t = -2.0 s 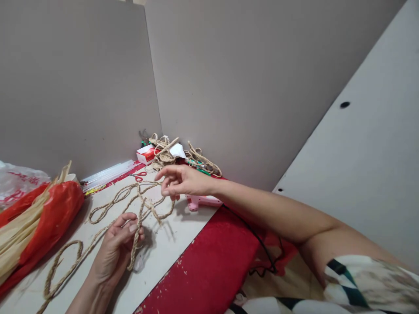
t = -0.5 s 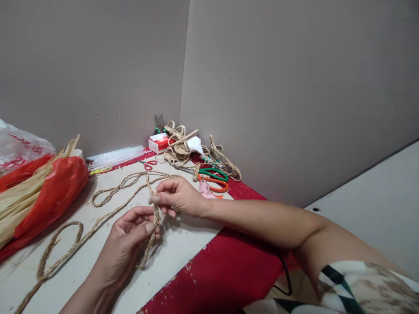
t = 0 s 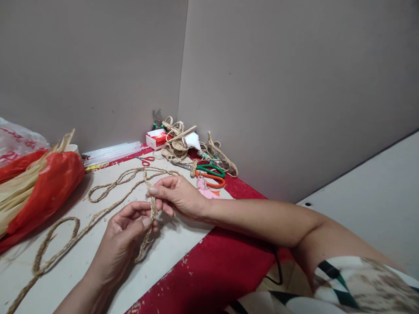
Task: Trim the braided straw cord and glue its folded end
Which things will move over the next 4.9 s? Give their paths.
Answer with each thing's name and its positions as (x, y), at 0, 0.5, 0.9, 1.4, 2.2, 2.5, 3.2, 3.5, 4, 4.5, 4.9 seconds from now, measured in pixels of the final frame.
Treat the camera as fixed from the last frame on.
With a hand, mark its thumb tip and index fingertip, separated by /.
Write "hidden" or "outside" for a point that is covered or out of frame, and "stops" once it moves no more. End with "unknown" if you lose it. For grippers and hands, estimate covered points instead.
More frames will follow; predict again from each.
long braided straw cord: (145, 181) (145, 181) (146, 180) (149, 180) (150, 176) (150, 176) (154, 175) (163, 173) (166, 191) (158, 194) (149, 203)
left hand: (153, 216)/(152, 210) (155, 219)/(146, 214) (152, 218)/(150, 219) (152, 220)/(152, 219) (154, 213)/(149, 212) (152, 212)/(147, 214) (161, 221)/(149, 207) (144, 206)/(136, 205) (132, 204)/(136, 223) (156, 236)/(136, 214) (158, 242)/(145, 239)
right hand: (148, 189)/(152, 199) (145, 193)/(149, 198) (146, 199)/(149, 202) (146, 202)/(149, 204) (150, 193)/(151, 199) (171, 165)/(157, 185) (168, 200)/(167, 197) (191, 167)/(190, 167) (166, 205)/(162, 201) (164, 202)/(160, 200) (160, 217)/(155, 212)

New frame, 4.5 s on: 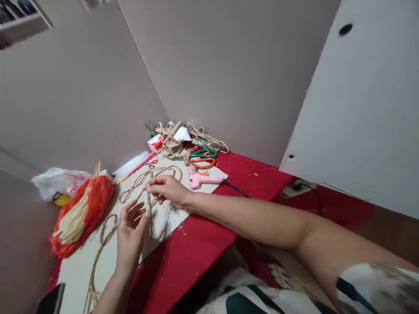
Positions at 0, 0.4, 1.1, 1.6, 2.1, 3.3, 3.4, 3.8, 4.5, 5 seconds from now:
left hand: (148, 211)/(138, 202) (153, 215)/(148, 216) (143, 221)/(144, 220) (145, 223)/(146, 220) (145, 223)/(144, 221) (145, 220)/(144, 222) (144, 219)/(144, 220) (146, 219)/(147, 221) (153, 225)/(150, 226) (150, 223)/(150, 221)
right hand: (148, 191)/(148, 191) (147, 200)/(146, 198) (153, 174)/(152, 184) (154, 173)/(165, 183) (142, 222)/(150, 221) (155, 205)/(159, 209) (150, 202)/(161, 209) (143, 202)/(146, 199) (141, 214)/(147, 216) (140, 208)/(148, 209)

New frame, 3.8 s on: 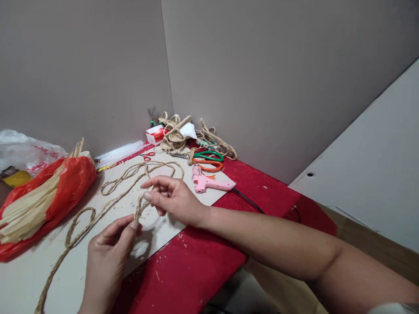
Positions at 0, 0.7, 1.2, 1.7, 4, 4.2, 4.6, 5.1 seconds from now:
long braided straw cord: (147, 174) (147, 172) (148, 173) (151, 172) (157, 171) (156, 171) (154, 170) (152, 173)
left hand: (137, 220)/(136, 221) (147, 230)/(140, 229) (145, 227)/(141, 222) (137, 224)/(135, 219) (135, 230)/(134, 222) (137, 233)/(142, 223) (137, 231)/(139, 219) (142, 232)/(142, 223)
right hand: (142, 197)/(143, 193) (137, 214)/(142, 216) (139, 206)/(146, 207) (164, 167)/(155, 176) (148, 224)/(146, 224) (150, 222)/(146, 226) (152, 208)/(159, 214) (148, 217)/(152, 219)

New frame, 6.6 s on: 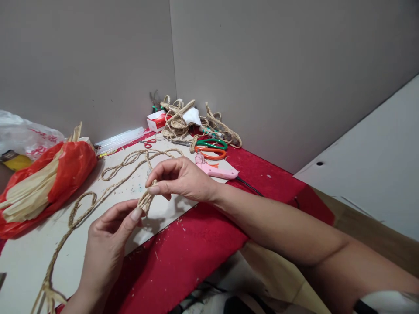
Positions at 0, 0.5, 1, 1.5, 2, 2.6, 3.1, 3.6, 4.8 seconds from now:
long braided straw cord: (147, 160) (147, 159) (146, 157) (150, 168) (154, 172) (152, 166) (149, 164) (152, 159) (165, 149)
left hand: (137, 210)/(137, 204) (141, 214)/(139, 205) (143, 218)/(143, 208) (131, 207)/(128, 199) (133, 202)/(126, 193) (137, 208)/(136, 200) (137, 211)/(135, 201) (138, 201)/(143, 209) (132, 189)/(129, 184)
right hand: (150, 192)/(150, 188) (148, 191)/(150, 187) (145, 201)/(149, 192) (153, 170)/(153, 147) (160, 161)/(148, 152) (157, 163)/(145, 160) (157, 162)/(144, 157) (138, 188)/(132, 184) (135, 203)/(134, 208)

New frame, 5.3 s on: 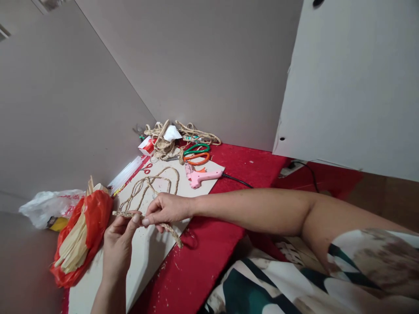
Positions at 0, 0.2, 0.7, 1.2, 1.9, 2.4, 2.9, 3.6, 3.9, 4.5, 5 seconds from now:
long braided straw cord: (149, 183) (146, 186) (148, 188) (148, 186) (147, 188) (136, 196) (136, 196) (147, 189) (149, 188) (143, 192) (137, 198)
pink hot glue gun: (200, 176) (200, 176) (200, 176) (200, 176) (200, 176) (200, 176) (200, 176) (196, 185) (195, 179) (151, 188) (138, 192)
left hand: (138, 216)/(137, 213) (131, 213)/(131, 213) (145, 213)/(144, 211) (145, 213)/(144, 212) (140, 211)/(136, 206) (151, 236)/(153, 231) (143, 232)/(146, 231) (148, 220)/(144, 230) (150, 222)/(148, 219) (145, 220)/(145, 223) (146, 216)/(149, 216)
right hand: (141, 228)/(148, 229) (142, 201)/(148, 206) (165, 172)/(174, 178) (199, 158)/(211, 160) (162, 201)/(174, 195) (143, 232)/(138, 243) (147, 256)/(136, 241) (214, 184)/(202, 183) (210, 180)/(201, 177) (142, 205)/(150, 203) (136, 213)/(143, 210)

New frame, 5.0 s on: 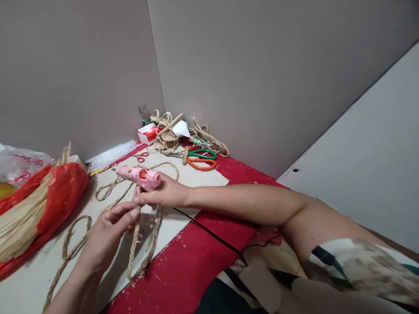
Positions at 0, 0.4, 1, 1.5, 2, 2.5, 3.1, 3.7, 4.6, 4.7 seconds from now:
long braided straw cord: (132, 185) (134, 179) (142, 172) (141, 173) (141, 172) (140, 173) stops
pink hot glue gun: (141, 177) (149, 163) (163, 202) (168, 187) (162, 201) (170, 206) (164, 213) stops
left hand: (138, 210)/(139, 210) (122, 203)/(124, 200) (133, 207)/(130, 209) (136, 206)/(134, 209) (142, 207)/(139, 209) (139, 206)/(136, 207) (135, 206)/(132, 207) stops
right hand: (130, 204)/(138, 202) (136, 180)/(134, 177) (163, 220)/(175, 210) (156, 208)/(145, 192) (155, 219)/(160, 212) (161, 221)/(165, 214) (160, 229)/(172, 219) stops

